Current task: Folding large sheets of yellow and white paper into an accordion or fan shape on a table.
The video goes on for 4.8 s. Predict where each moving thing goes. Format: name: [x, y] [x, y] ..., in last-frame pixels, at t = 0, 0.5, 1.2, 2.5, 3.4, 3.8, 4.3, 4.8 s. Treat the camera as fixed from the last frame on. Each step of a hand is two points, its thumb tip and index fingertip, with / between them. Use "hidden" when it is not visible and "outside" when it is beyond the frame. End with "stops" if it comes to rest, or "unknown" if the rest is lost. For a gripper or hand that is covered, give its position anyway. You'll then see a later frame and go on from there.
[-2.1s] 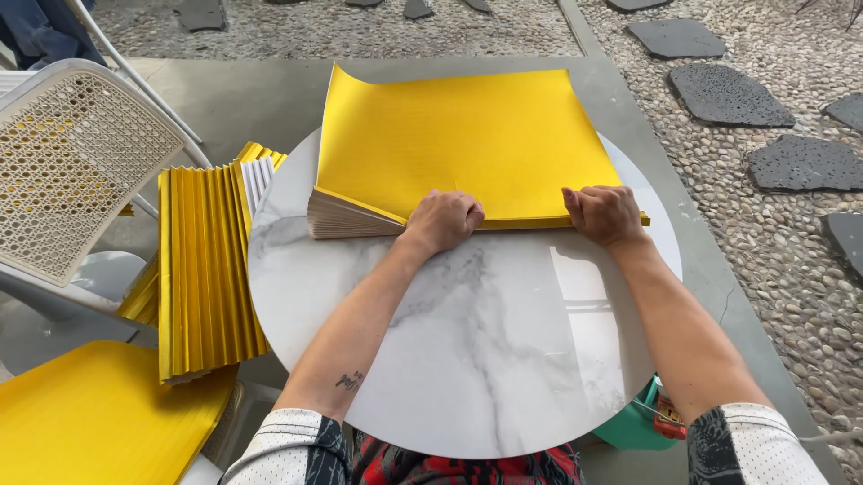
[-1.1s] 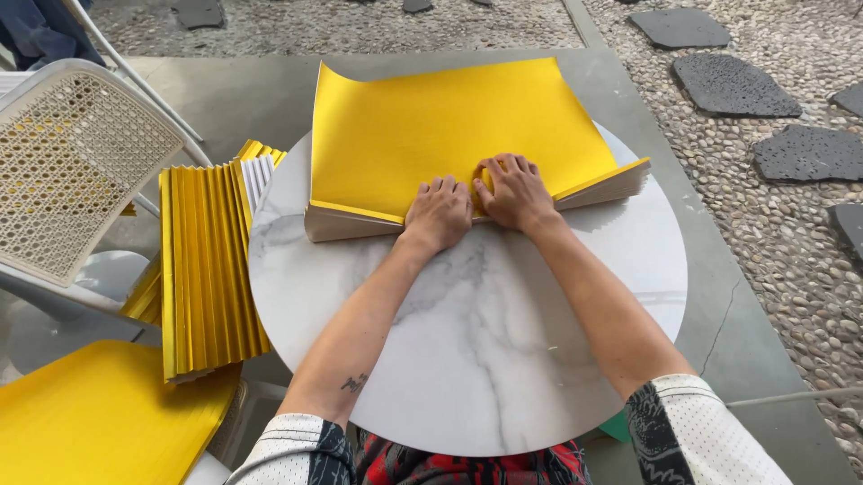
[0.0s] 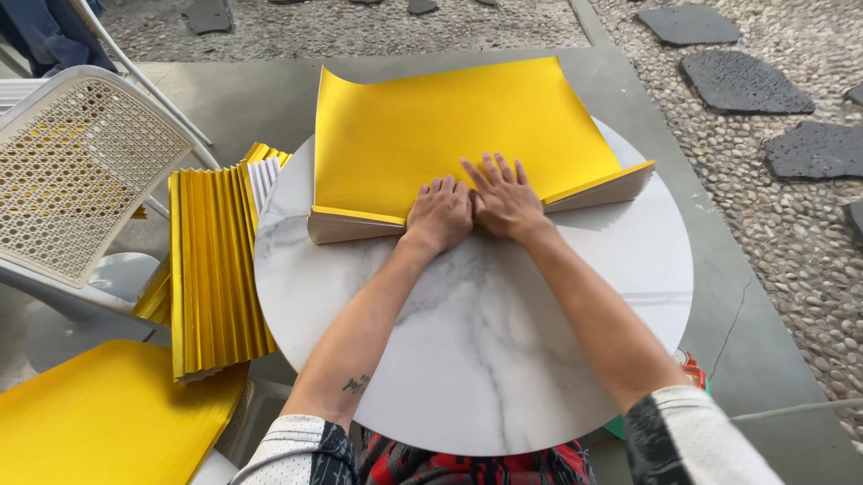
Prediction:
large partly pleated yellow and white paper sheet: [457, 152] [455, 150] [459, 147] [456, 148] [492, 59] [471, 22] [464, 57] [486, 132]
left hand: [467, 199]/[459, 202] [468, 200]/[462, 206] [465, 199]/[460, 200] [477, 226]/[483, 213] [495, 100]/[496, 79] [497, 109]/[508, 68] [483, 122]/[473, 94] [476, 163]/[466, 155]
right hand: [470, 196]/[461, 164] [536, 182]/[538, 154] [471, 200]/[460, 180] [491, 197]/[490, 178] [494, 67]/[539, 18] [463, 54]/outside [488, 72]/[484, 41] [500, 169]/[486, 154]

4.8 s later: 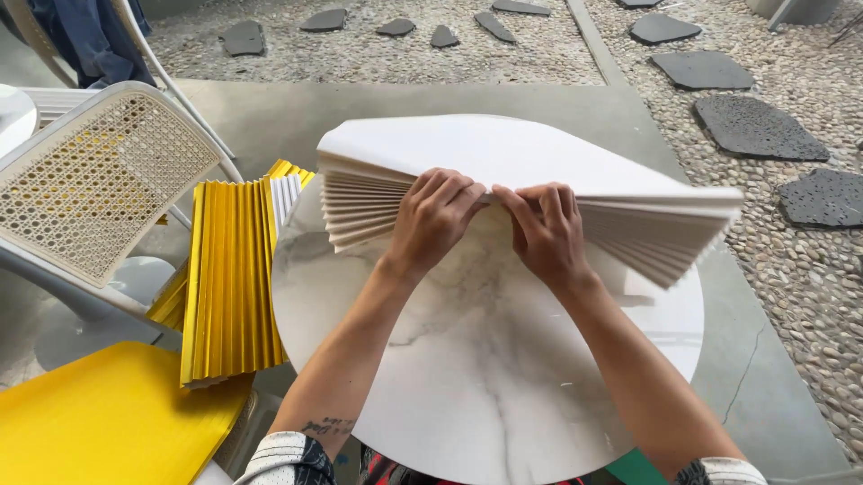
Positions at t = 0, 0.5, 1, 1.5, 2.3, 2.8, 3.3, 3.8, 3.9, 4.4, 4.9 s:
large partly pleated yellow and white paper sheet: [502, 168] [519, 181] [525, 181] [552, 181] [566, 182] [576, 182] [571, 182] [576, 185] [577, 183] [569, 183] [556, 182]
left hand: [490, 196]/[481, 188] [496, 211]/[491, 201] [489, 217]/[488, 209] [479, 213]/[478, 204] [479, 215]/[480, 210] [483, 218]/[480, 202] [485, 218]/[484, 214] [477, 212]/[475, 210] [474, 212]/[478, 208] [462, 208]/[469, 204] [484, 217]/[494, 205]
right hand: [514, 203]/[501, 189] [511, 207]/[511, 205] [497, 220]/[495, 205] [524, 210]/[522, 207] [512, 217]/[512, 213] [516, 212]/[512, 208] [496, 219]/[494, 212] [512, 210]/[506, 211] [513, 211]/[508, 211] [519, 211]/[514, 212] [497, 219]/[494, 216]

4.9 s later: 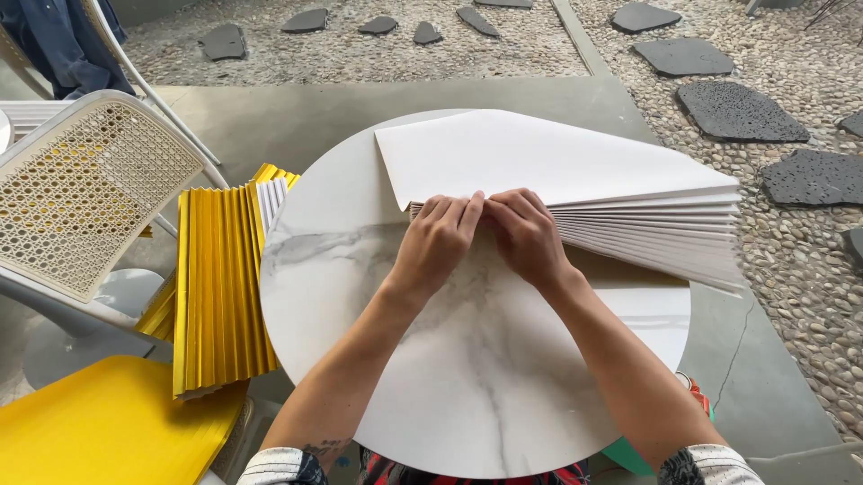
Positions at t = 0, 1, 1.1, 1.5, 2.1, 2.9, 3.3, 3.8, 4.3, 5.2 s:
large partly pleated yellow and white paper sheet: [539, 172] [512, 173] [507, 172] [501, 174] [475, 173] [467, 174] [449, 174] [434, 174] [419, 177] [400, 183]
left hand: [470, 210]/[479, 199] [453, 207]/[466, 209] [439, 203]/[452, 200] [468, 212]/[478, 208] [466, 208]/[473, 204] [475, 215]/[475, 202] [459, 206]/[461, 203] [454, 204]/[458, 202] [460, 207]/[462, 207] [479, 216]/[474, 211]
right hand: [483, 212]/[480, 209] [483, 214]/[486, 206] [489, 211]/[496, 195] [486, 212]/[488, 207] [486, 214]/[490, 206] [489, 211]/[491, 204] [478, 214]/[487, 196] [476, 210]/[482, 197] [478, 210]/[483, 201] [478, 214]/[485, 205]

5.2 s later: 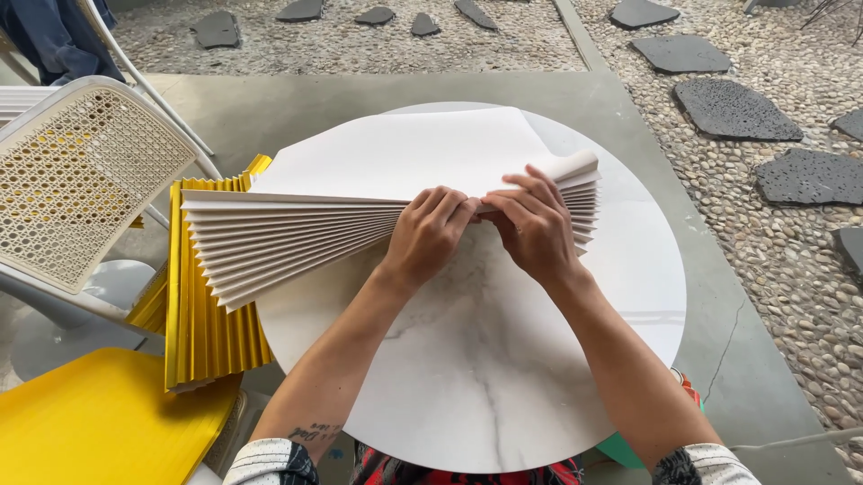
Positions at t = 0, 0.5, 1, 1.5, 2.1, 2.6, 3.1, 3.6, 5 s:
large partly pleated yellow and white paper sheet: [398, 176] [388, 175] [381, 175] [374, 175] [367, 176] [361, 176] [372, 176] [373, 176] [430, 176]
left hand: [478, 211]/[473, 206] [474, 211]/[472, 207] [472, 208]/[472, 206] [472, 209]/[474, 208] [478, 209]/[481, 205] [452, 198]/[467, 200] [455, 206]/[483, 206] [460, 209]/[488, 207] [466, 219]/[477, 208]
right hand: [477, 209]/[484, 199] [477, 212]/[486, 202] [479, 211]/[486, 200] [488, 210]/[494, 199] [494, 212]/[499, 202] [505, 205]/[513, 195] [490, 213]/[494, 202] [493, 212]/[498, 206] [501, 215]/[493, 206]

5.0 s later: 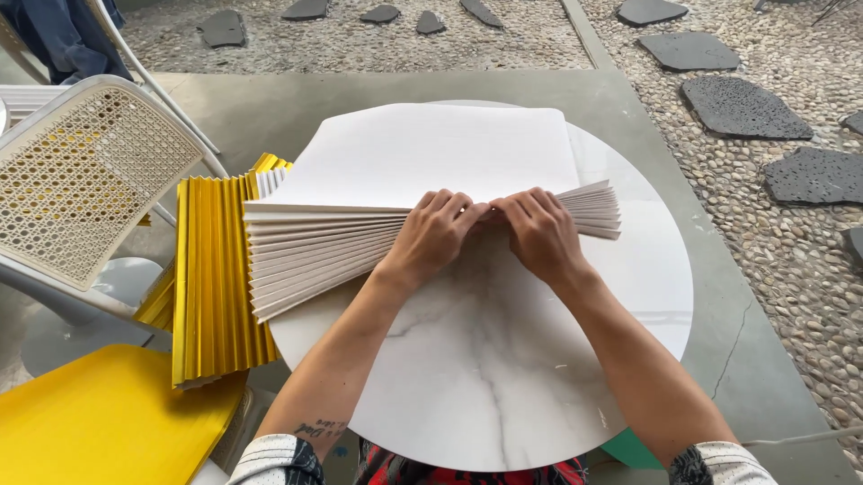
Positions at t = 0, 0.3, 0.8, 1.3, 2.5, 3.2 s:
large partly pleated yellow and white paper sheet: [434, 175] [458, 169] [455, 174] [463, 171] [477, 177] [474, 175]
left hand: [471, 218]/[481, 207] [419, 206]/[424, 200] [417, 212]/[416, 217] [441, 213]/[429, 208] [468, 231]/[443, 212] [452, 227]/[430, 204]
right hand: [505, 214]/[498, 205] [529, 203]/[529, 201] [487, 222]/[494, 194] [505, 217]/[505, 209] [511, 199]/[528, 228] [526, 195]/[532, 206]

